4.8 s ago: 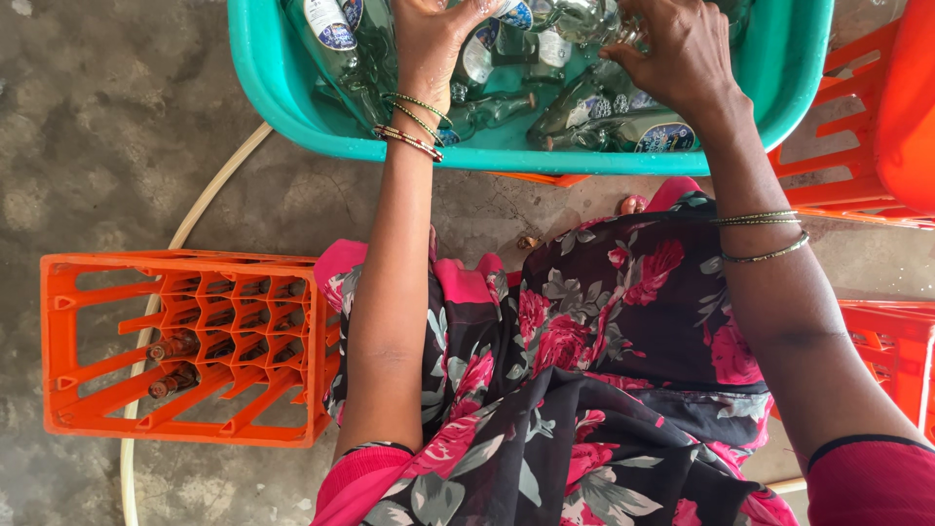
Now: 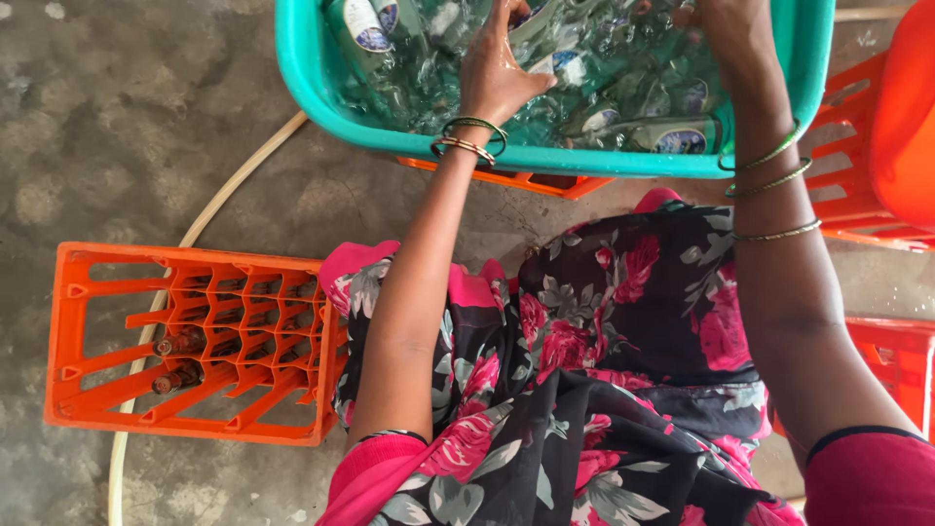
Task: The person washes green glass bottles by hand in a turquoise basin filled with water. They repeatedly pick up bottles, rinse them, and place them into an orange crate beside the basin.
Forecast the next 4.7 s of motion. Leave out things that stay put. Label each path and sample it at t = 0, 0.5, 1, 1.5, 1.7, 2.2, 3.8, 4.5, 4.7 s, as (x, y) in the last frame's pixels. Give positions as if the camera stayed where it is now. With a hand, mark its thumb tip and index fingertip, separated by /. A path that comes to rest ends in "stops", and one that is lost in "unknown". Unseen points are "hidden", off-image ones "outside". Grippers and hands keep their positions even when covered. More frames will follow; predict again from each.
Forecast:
glass bottle with blue and white label: (562, 20) (577, 103) (562, 108) (562, 108) (562, 107) (564, 106) (579, 37) (556, 1) (546, 29)
left hand: (553, 74)/(527, 10) (538, 140)/(535, 89) (516, 158)/(500, 91) (515, 160)/(499, 98) (516, 159)/(499, 98) (518, 157)/(502, 98) (542, 87)/(536, 22) (472, 10)/outside (465, 13)/(464, 1)

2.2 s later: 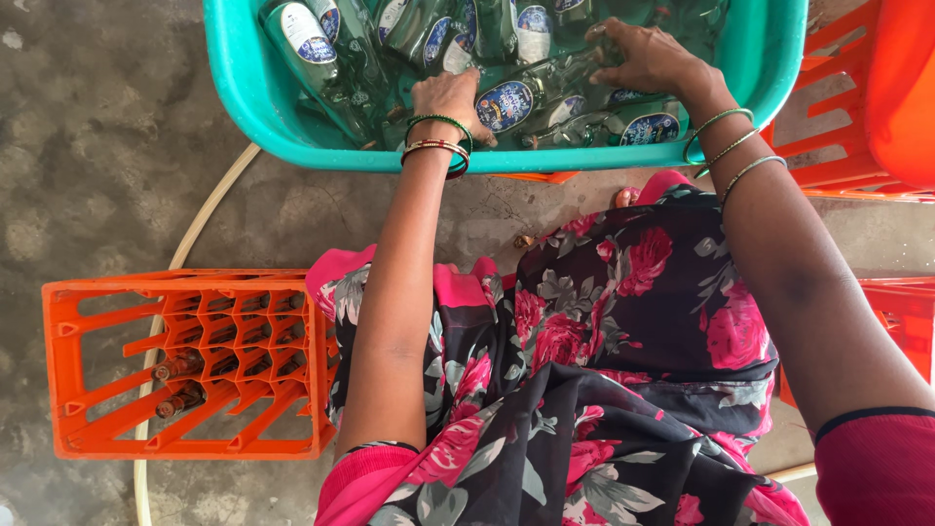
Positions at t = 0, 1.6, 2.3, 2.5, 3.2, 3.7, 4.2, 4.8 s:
glass bottle with blue and white label: (533, 92) (536, 22) outside (500, 17) (526, 1) (515, 13) stops
left hand: (492, 149)/(469, 89) (500, 82)/(489, 11) (417, 7)/outside (414, 8)/outside (462, 34)/outside (442, 11)/(454, 16) (453, 8)/(451, 12) outside/(458, 0)
right hand: (589, 82)/(587, 28) outside outside outside/(619, 6) outside outside/(630, 2) (622, 6)/(609, 4) (614, 13)/outside

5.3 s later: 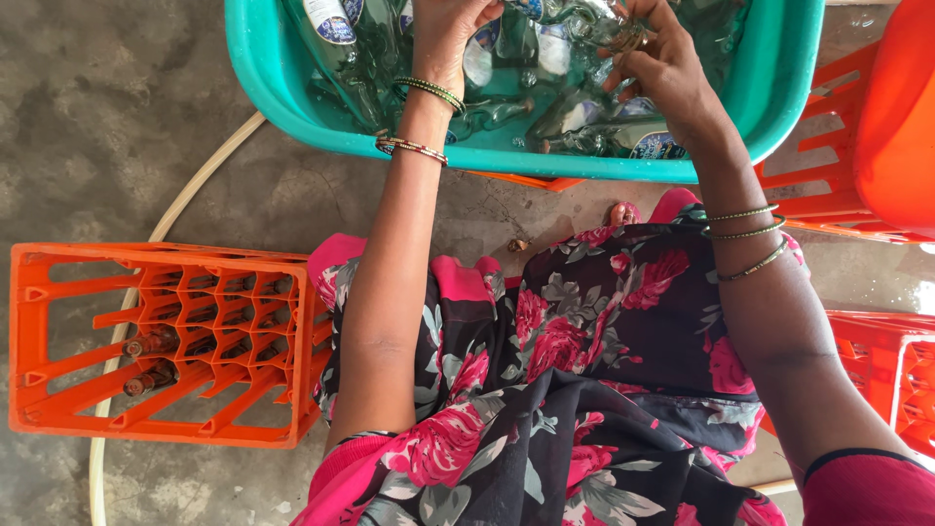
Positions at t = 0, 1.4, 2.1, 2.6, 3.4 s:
glass bottle with blue and white label: (544, 9) (508, 37) (507, 17) (517, 36) (550, 9)
left hand: outside outside outside outside (536, 1)/outside
right hand: (623, 60)/(619, 16) outside outside/(582, 35) outside (571, 95)/(588, 60)

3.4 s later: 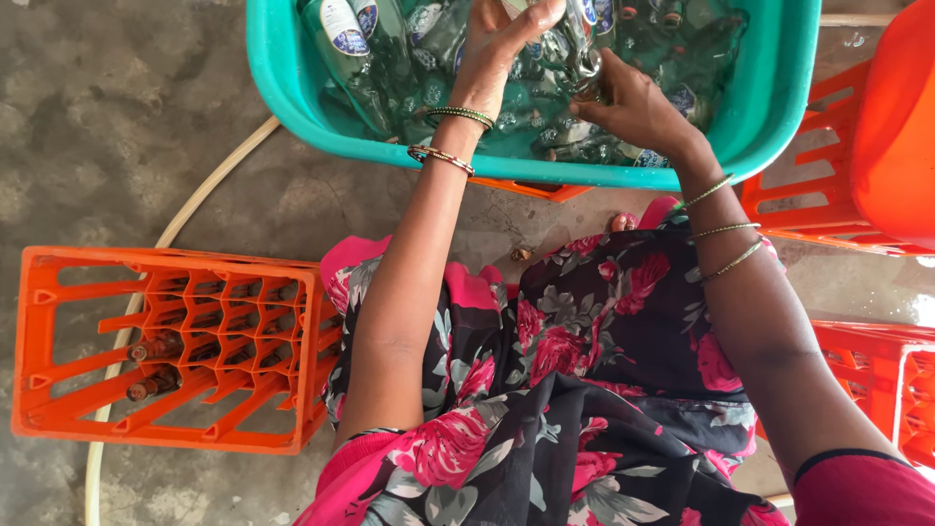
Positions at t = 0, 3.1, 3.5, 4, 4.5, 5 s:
glass bottle with blue and white label: (555, 26) (174, 297) stops
glass bottle with blue and white label: hidden (544, 32) (547, 16) (565, 15) (542, 16) (534, 19)
left hand: (542, 18)/outside (493, 36)/outside (520, 11)/(505, 12) outside outside outside
right hand: (574, 108)/(591, 75) (543, 8)/(548, 5) outside (690, 22)/(676, 19) (656, 39)/(655, 40) (627, 60)/(644, 49)

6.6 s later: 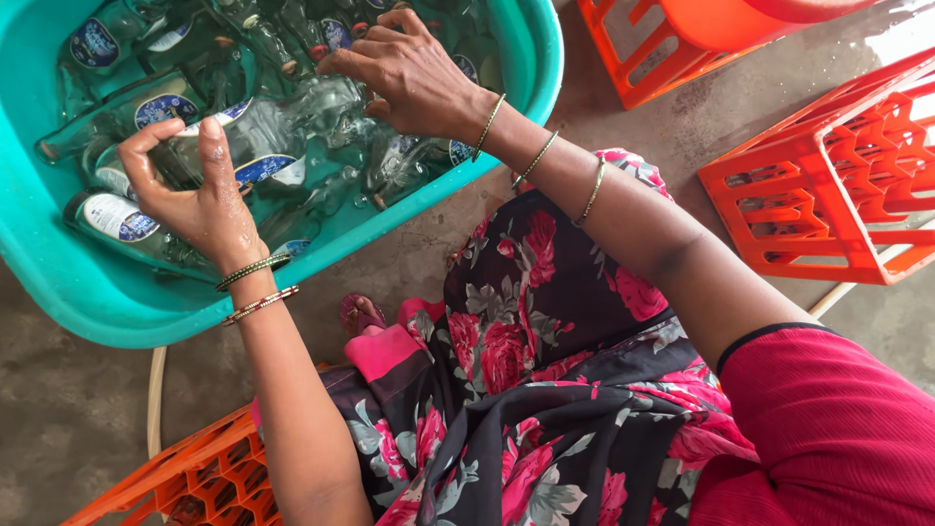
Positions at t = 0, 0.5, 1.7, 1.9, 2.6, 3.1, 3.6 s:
left hand: (211, 120)/(181, 135) (214, 119)/(180, 135) (226, 119)/(182, 130) (229, 121)/(183, 132) (234, 118)/(185, 129) stops

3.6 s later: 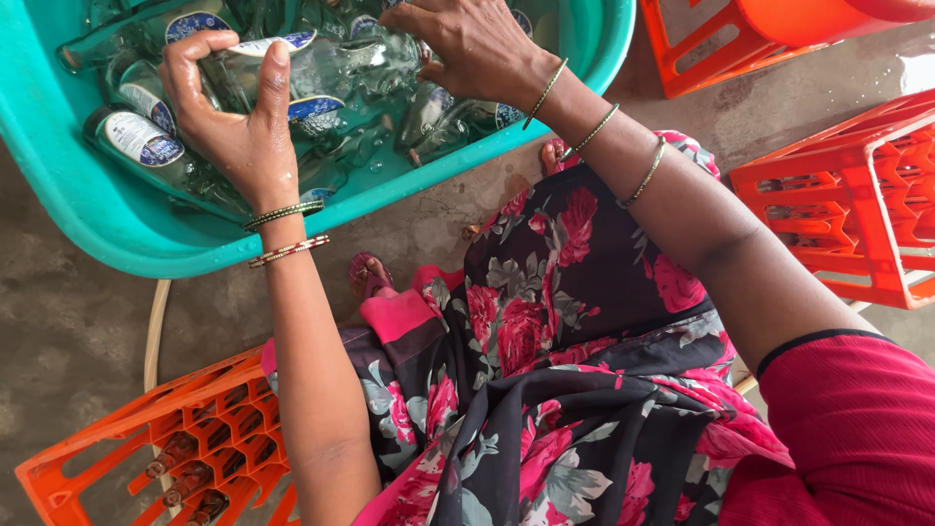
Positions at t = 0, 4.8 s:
glass bottle with blue and white label: (304, 73) (270, 76)
left hand: (285, 45)/(231, 46) (193, 61)/(221, 56)
right hand: (422, 71)/(387, 19) outside

